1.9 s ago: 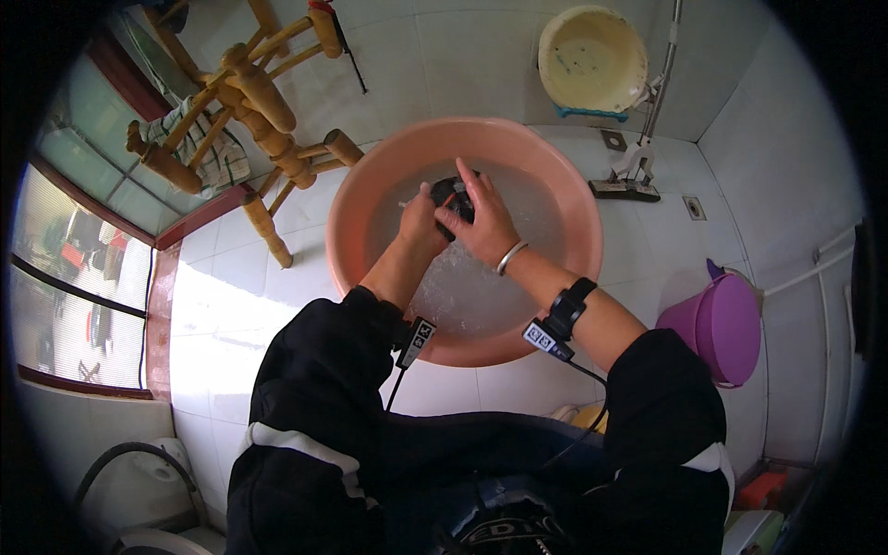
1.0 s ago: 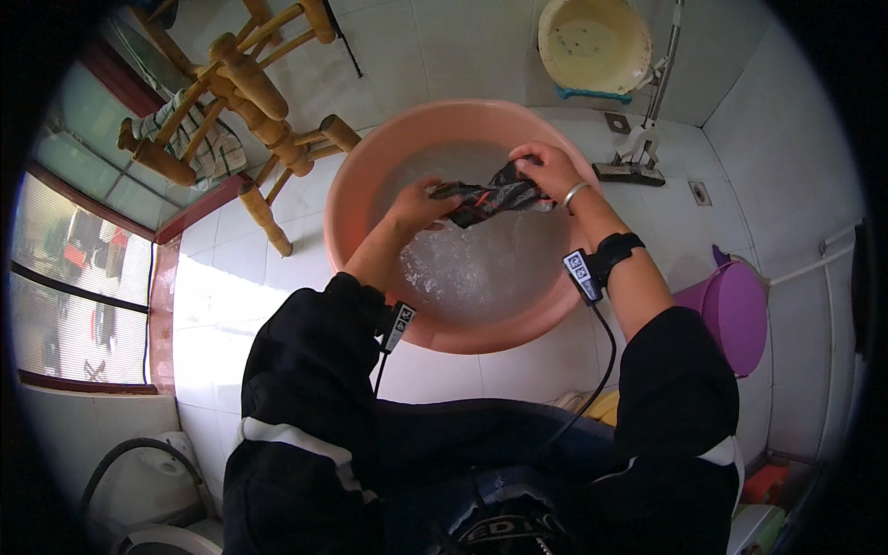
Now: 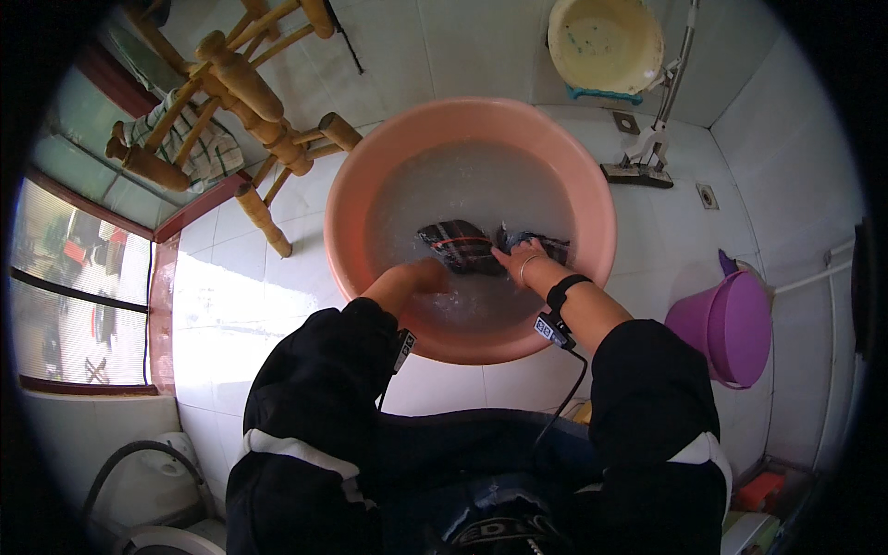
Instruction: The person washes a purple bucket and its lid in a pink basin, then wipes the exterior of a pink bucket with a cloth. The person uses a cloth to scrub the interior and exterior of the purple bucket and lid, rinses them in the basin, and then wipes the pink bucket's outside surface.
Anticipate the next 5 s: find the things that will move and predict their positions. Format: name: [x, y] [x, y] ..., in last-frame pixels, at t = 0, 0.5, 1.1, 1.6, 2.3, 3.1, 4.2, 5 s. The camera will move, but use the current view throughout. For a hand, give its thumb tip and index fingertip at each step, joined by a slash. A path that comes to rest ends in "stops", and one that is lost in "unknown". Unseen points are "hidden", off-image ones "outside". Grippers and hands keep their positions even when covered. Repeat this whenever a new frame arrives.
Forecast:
dark plaid cloth: [483, 248] [455, 218] [465, 204] [458, 215] [467, 219] hidden [456, 200] [477, 206]
purple bucket with lid: [721, 327] [721, 327] [721, 327] [721, 327] [721, 327] [721, 327] [721, 327] [745, 387]
left hand: [447, 299]/[442, 284] [446, 184]/[463, 208] [470, 178]/[476, 188] [478, 231]/[470, 218] [484, 223]/[480, 221] [479, 236]/[462, 233] [452, 222]/[443, 217] [470, 227]/[462, 221]
right hand: [519, 290]/[496, 258] [444, 223]/[428, 199] [459, 162]/[447, 174] [453, 182]/[451, 182] [456, 183]/[438, 158] [473, 188]/[467, 190] [654, 284]/[676, 239] [722, 399]/[728, 377]

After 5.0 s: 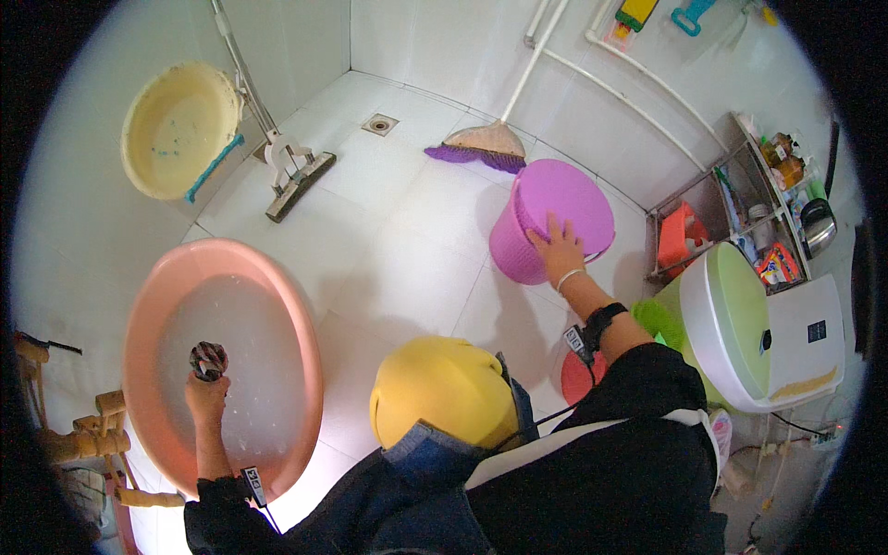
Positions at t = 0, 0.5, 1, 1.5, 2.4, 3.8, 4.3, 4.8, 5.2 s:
dark plaid cloth: [208, 361] [209, 356] [198, 366] [178, 376] [181, 389] [280, 385] [281, 375] stops
purple bucket with lid: [552, 222] [566, 224] [591, 192] [599, 170] [607, 183] stops
green apple-shaped mat with green scrub mitt: [658, 322] [658, 322] [658, 322] [658, 322] [658, 322] [658, 322] [640, 359] [646, 355] [689, 332]
left hand: [219, 381]/[213, 381] [220, 375]/[213, 375] [214, 386]/[204, 385] [196, 392]/[190, 395] [197, 410]/[187, 405] [283, 410]/[266, 392] [289, 397]/[272, 381] stops
right hand: [545, 252]/[530, 231] [575, 257]/[559, 229] [594, 224]/[608, 200] [612, 220]/[622, 204] [475, 241]/[472, 231] [613, 343]/[614, 326] [661, 392]/[677, 380] [631, 411]/[646, 374] [720, 352]/[730, 338]

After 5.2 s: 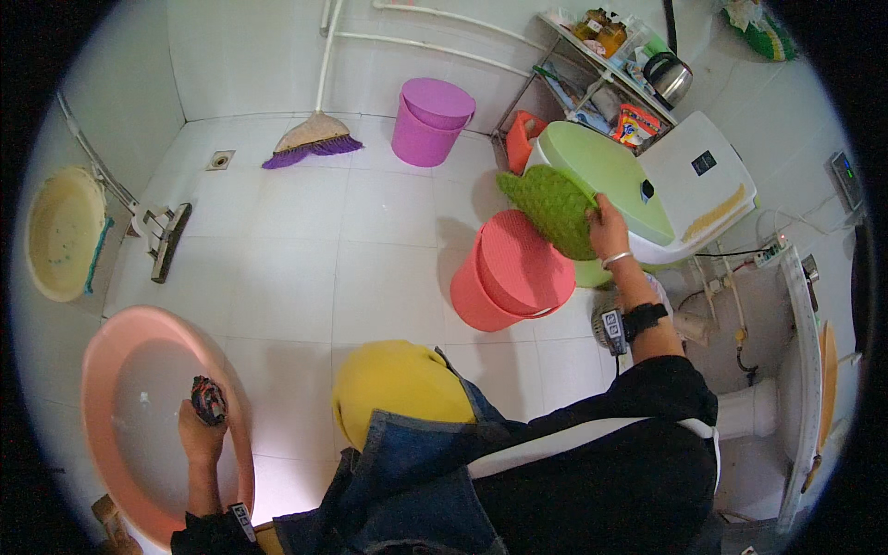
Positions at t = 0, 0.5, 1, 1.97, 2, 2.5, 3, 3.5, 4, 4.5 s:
dark plaid cloth: [208, 400] [208, 399] [208, 410] [189, 429] [187, 427] [188, 435] [194, 426] [208, 418] [307, 332] [362, 259]
green apple-shaped mat with green scrub mitt: [551, 210] [555, 211] [499, 164] [441, 96] stops
pink bucket with lid: [512, 272] [512, 272] [512, 272] [512, 272] [512, 272] [514, 269] [497, 263] [422, 248] [366, 252] [363, 248]
left hand: [222, 417]/[201, 409] [222, 417]/[203, 406] [224, 429]/[203, 420] [206, 445]/[183, 436] [204, 441]/[182, 433] [206, 446]/[186, 441] [216, 440]/[192, 434] [232, 436]/[203, 420] [336, 355]/[296, 338] [358, 316]/[334, 283]
right hand: [590, 212]/[594, 196] [611, 191]/[618, 177] [546, 121]/[544, 107] [452, 139]/[447, 122] [459, 141]/[455, 123] [545, 264]/[562, 251] [534, 269]/[546, 254] [469, 261]/[479, 235] [420, 264]/[419, 235] [381, 286]/[352, 263]

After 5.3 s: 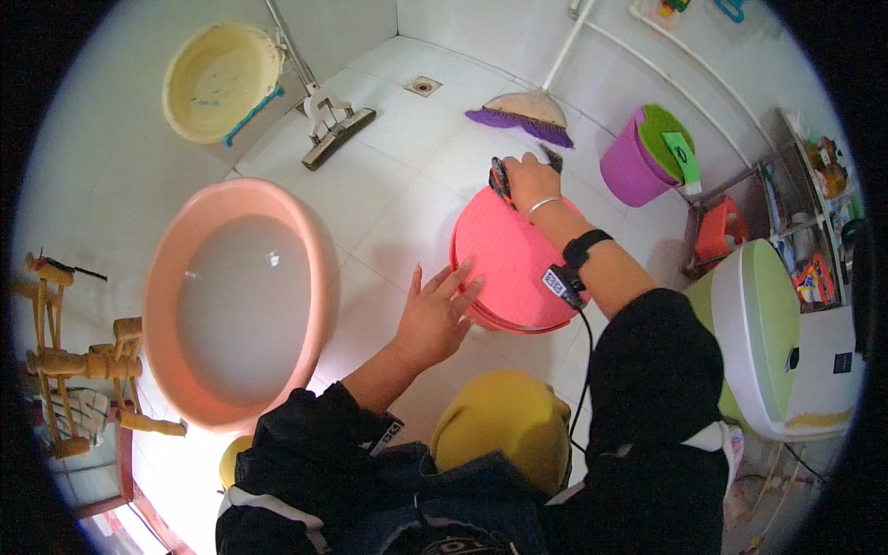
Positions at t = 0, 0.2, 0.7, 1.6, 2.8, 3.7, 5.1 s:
dark plaid cloth: [516, 173] [465, 232] [478, 202] [533, 254] [540, 282] [589, 223] [525, 275]
pink bucket with lid: [519, 259] [525, 256] [521, 258] [524, 256] [524, 256] [512, 259] [490, 267]
left hand: [465, 322]/[480, 280] [463, 323]/[480, 279] [459, 327]/[481, 278] [441, 316]/[472, 272] [447, 321]/[476, 269] [413, 312]/[408, 279] [479, 291]/[481, 283]
right hand: [502, 177]/[503, 170] [458, 239]/[459, 230] [476, 203]/[484, 199] [532, 257]/[524, 240] [513, 291]/[503, 264] [615, 180]/[599, 170] [542, 307]/[523, 286]

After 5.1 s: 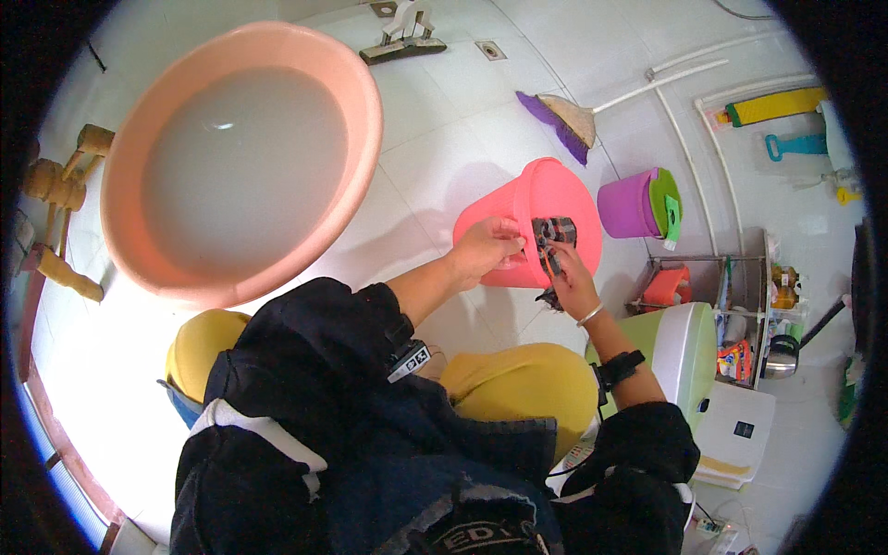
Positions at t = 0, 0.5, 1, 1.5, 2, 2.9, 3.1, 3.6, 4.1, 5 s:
dark plaid cloth: [552, 246] [557, 195] [548, 185] [585, 243] [551, 231] [544, 238] [504, 269] [546, 251] [570, 256] [530, 174]
pink bucket with lid: [527, 226] [516, 239] [520, 234] [521, 232] [518, 234] [523, 236] [528, 240] [523, 235] [519, 233] [472, 207]
left hand: [523, 241]/[523, 235] [528, 234]/[528, 223] [522, 237]/[522, 217] [490, 226]/[481, 219] [477, 221]/[465, 216] [478, 228]/[461, 222] [467, 231]/[450, 215] [217, 101]/[233, 59] [491, 222]/[460, 199] [385, 220]/[380, 206]
right hand: [555, 277]/[547, 254] [566, 210]/[550, 185] [560, 188]/[553, 155] [573, 258]/[568, 233] [543, 256]/[528, 233] [545, 265]/[534, 246] [537, 292]/[518, 279] [562, 286]/[551, 259] [581, 255]/[576, 240] [535, 188]/[549, 156]

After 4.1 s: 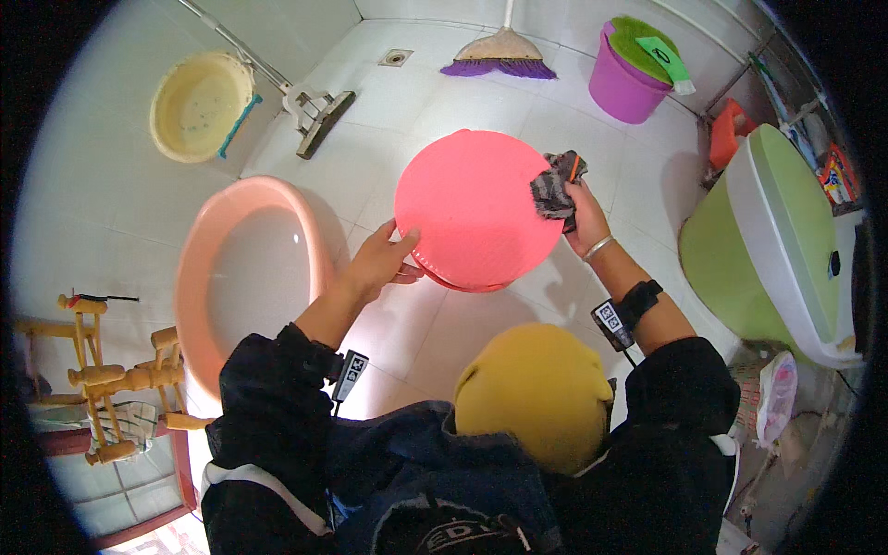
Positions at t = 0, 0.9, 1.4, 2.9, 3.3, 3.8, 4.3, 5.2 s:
dark plaid cloth: [558, 190] [407, 166] [382, 174] [482, 187] [429, 204] [400, 205] [462, 205] [459, 240]
pink bucket with lid: [477, 211] [407, 226] [393, 233] [413, 201] [411, 199] [408, 208] [405, 206] [395, 251]
left hand: [421, 229]/[404, 222] [358, 282]/[352, 272] [436, 321]/[374, 232] [406, 234]/[355, 172] [390, 205]/[354, 155] [382, 190]/[350, 151] [384, 207]/[352, 157] [369, 349]/[421, 290]
right hand: [566, 181]/[555, 168] [421, 173]/[413, 134] [395, 172]/[381, 134] [477, 202]/[475, 169] [441, 226]/[439, 190] [398, 248]/[395, 212] [448, 237]/[452, 195] [455, 219]/[448, 208]

